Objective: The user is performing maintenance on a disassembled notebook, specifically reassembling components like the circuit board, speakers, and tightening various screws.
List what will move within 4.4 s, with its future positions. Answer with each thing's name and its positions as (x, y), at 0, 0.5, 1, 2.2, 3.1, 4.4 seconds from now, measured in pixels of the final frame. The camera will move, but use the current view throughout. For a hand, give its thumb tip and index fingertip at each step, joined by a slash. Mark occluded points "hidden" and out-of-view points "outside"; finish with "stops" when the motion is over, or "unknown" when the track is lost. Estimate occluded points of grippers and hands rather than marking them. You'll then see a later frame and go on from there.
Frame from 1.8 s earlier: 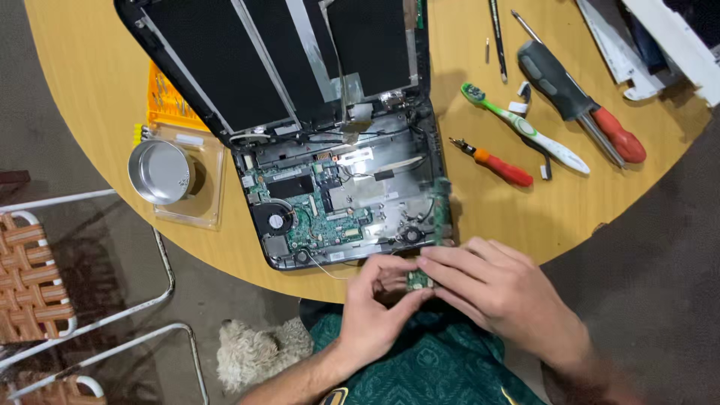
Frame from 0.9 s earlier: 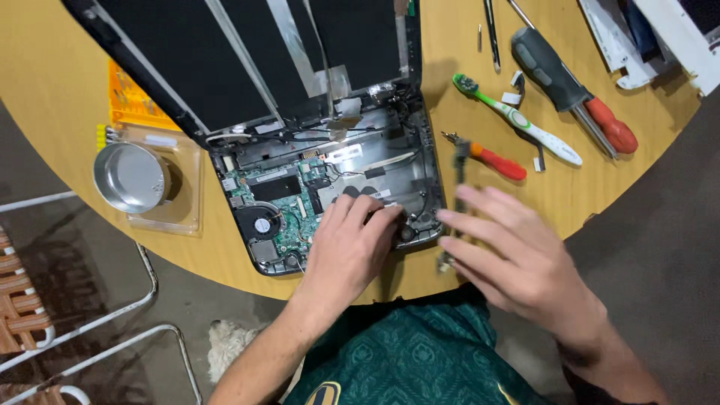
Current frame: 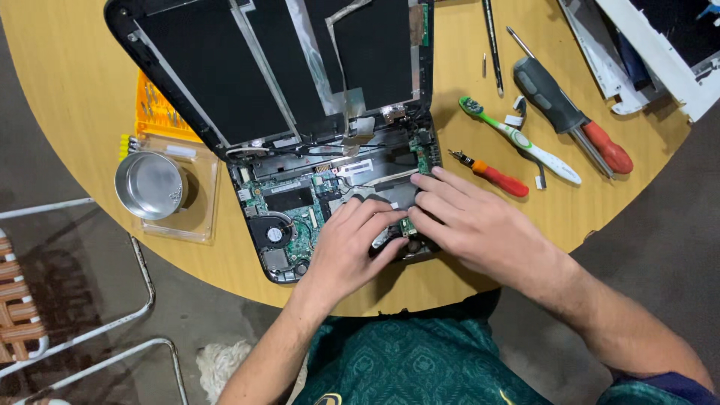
narrow green circuit board: (425, 171) (424, 164) (424, 163) (432, 174) (425, 194) (434, 180)
left hand: (407, 238)/(403, 214) (403, 232)/(399, 200) (407, 234)/(408, 209) (399, 231)/(405, 218) (392, 243)/(393, 236) (390, 231)/(406, 222)
right hand: (430, 219)/(417, 212) (428, 209)/(420, 209) (425, 214)/(415, 207) (422, 218)/(425, 188) (421, 225)/(407, 206) (427, 189)/(446, 169)

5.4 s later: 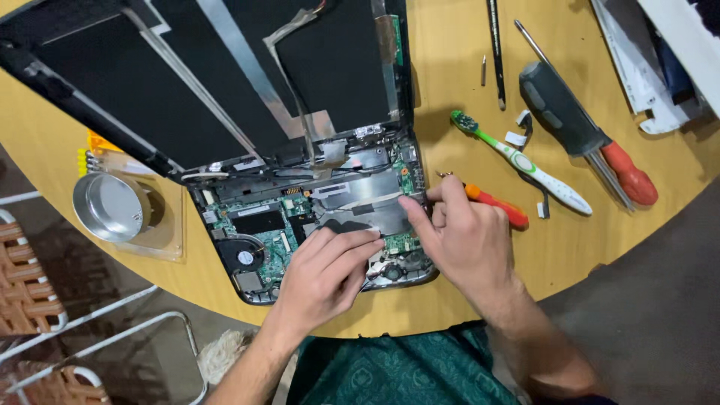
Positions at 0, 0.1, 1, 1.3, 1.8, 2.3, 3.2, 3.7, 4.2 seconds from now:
narrow green circuit board: (413, 194) (414, 192) (414, 212) stops
small red and orange screwdriver: (489, 201) (489, 201) (489, 201) (490, 201) (502, 224) (492, 276) (451, 323) stops
long red-handled screwdriver: (594, 124) (594, 124) (594, 124) (594, 124) (594, 124) (594, 124) (594, 124) (601, 126) (616, 135)
left hand: (363, 254)/(385, 248) (361, 256)/(380, 241) (364, 252)/(383, 239) (362, 253)/(383, 242) (361, 258)/(382, 252) (464, 270)/(468, 252) (389, 294)/(373, 288) stops
right hand: (406, 205)/(433, 201) (404, 206)/(433, 202) (552, 190)/(552, 189) (476, 216)/(505, 193) (490, 225)/(500, 214) (484, 259)/(487, 243) (525, 164)/(540, 158) (647, 166)/(650, 149) (650, 176)/(673, 167)

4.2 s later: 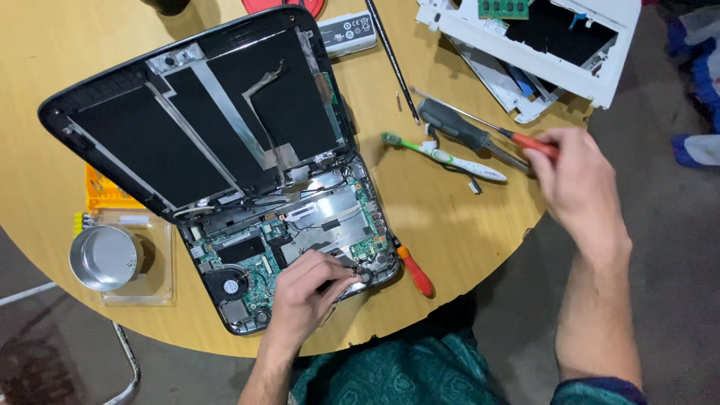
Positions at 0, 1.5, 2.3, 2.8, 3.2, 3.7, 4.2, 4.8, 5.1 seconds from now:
long red-handled screwdriver: (503, 132) (481, 252) (465, 249) (475, 189) (434, 163) (429, 160) (435, 163) stops
left hand: (362, 281)/(349, 277) (349, 286)/(340, 280) (352, 286)/(341, 277) (355, 284)/(336, 259) (351, 276)/(337, 261) (347, 274)/(336, 262) (345, 272)/(335, 261) (342, 268)/(334, 260) (341, 267)/(334, 262)
right hand: (529, 152)/(543, 144) (531, 236)/(533, 227) (405, 262)/(398, 262) (418, 194)/(414, 192) (378, 166)/(377, 170) (372, 162)/(372, 166) (381, 165)/(377, 167) stops

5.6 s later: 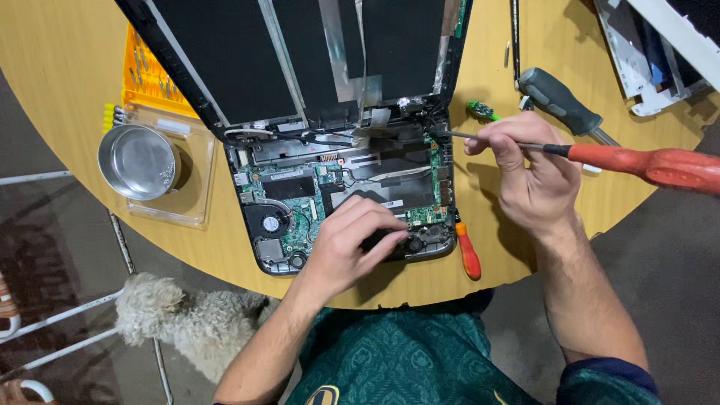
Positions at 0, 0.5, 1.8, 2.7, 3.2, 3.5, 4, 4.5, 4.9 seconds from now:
long red-handled screwdriver: (569, 152) (575, 155) (621, 222) (605, 216) (600, 206) (601, 206) (603, 170) (578, 155) (574, 156)
left hand: (406, 233)/(406, 229) (407, 235)/(403, 227) (428, 209)/(428, 202) (431, 214)/(431, 200) (431, 211)/(431, 200) (434, 212)/(431, 198) (434, 212)/(421, 181) (430, 208)/(424, 185) (430, 207)/(424, 187)
right hand: (493, 132)/(477, 136) (501, 136)/(488, 138) (550, 211)/(524, 206) (529, 208)/(507, 206) (532, 200)/(508, 201) (532, 199)/(509, 200) (526, 153)/(514, 151) (498, 133)/(487, 139) (493, 131)/(483, 139)

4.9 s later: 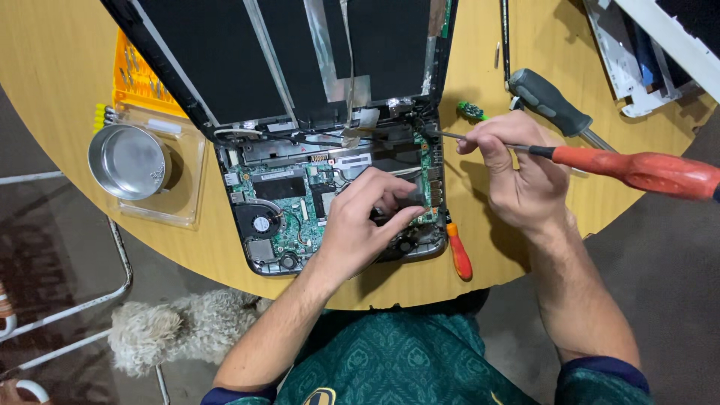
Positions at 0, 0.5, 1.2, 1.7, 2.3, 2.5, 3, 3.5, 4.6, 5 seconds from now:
long red-handled screwdriver: (560, 155) (550, 144) (556, 139) (538, 139) (487, 103) (502, 94) (518, 118) (514, 115) (465, 119) (459, 140)
left hand: (419, 207)/(413, 187) (419, 208)/(412, 189) (413, 202)/(413, 186) (412, 203)/(413, 187) (489, 123)/(500, 93) (479, 118)/(518, 49) (494, 141)/(500, 103) (486, 113)/(506, 118) (454, 90)/(491, 82) (456, 95)/(441, 137)
right hand: (480, 131)/(470, 139) (463, 127)/(461, 139) (467, 123)/(463, 135) (453, 128)/(456, 139) (442, 122)/(466, 127) (551, 170)/(656, 28) (534, 171)/(576, 115) (557, 179)/(553, 117) (468, 129)/(502, 123) (497, 169)/(490, 150)

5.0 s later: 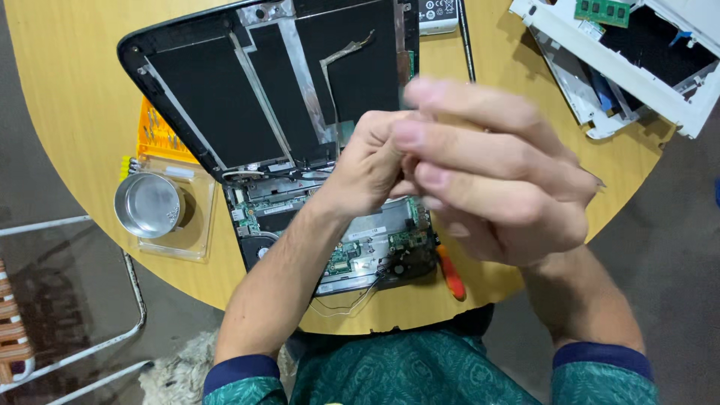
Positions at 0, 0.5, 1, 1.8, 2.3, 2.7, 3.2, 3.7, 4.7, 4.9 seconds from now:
long red-handled screwdriver: (412, 169) (443, 172) (445, 148) (448, 163) (579, 151) (485, 201) (475, 198) (475, 196) (467, 194) (467, 194)
left hand: (409, 133)/(408, 166) (438, 140)/(439, 189) (428, 153)/(456, 170) (444, 175)/(466, 164) (243, 274)/(235, 268) (411, 266)/(411, 236) (402, 252)/(404, 236) (370, 254)/(387, 230) (375, 264)/(381, 252) (389, 280)/(392, 271)
right hand: (429, 190)/(423, 175) (469, 190)/(445, 154) (456, 169)/(470, 147) (449, 182)/(472, 168) (623, 212)/(635, 204) (486, 228)/(530, 251) (474, 230)/(484, 238) (478, 227)/(493, 219) (412, 262)/(406, 252) (407, 259)/(397, 254)

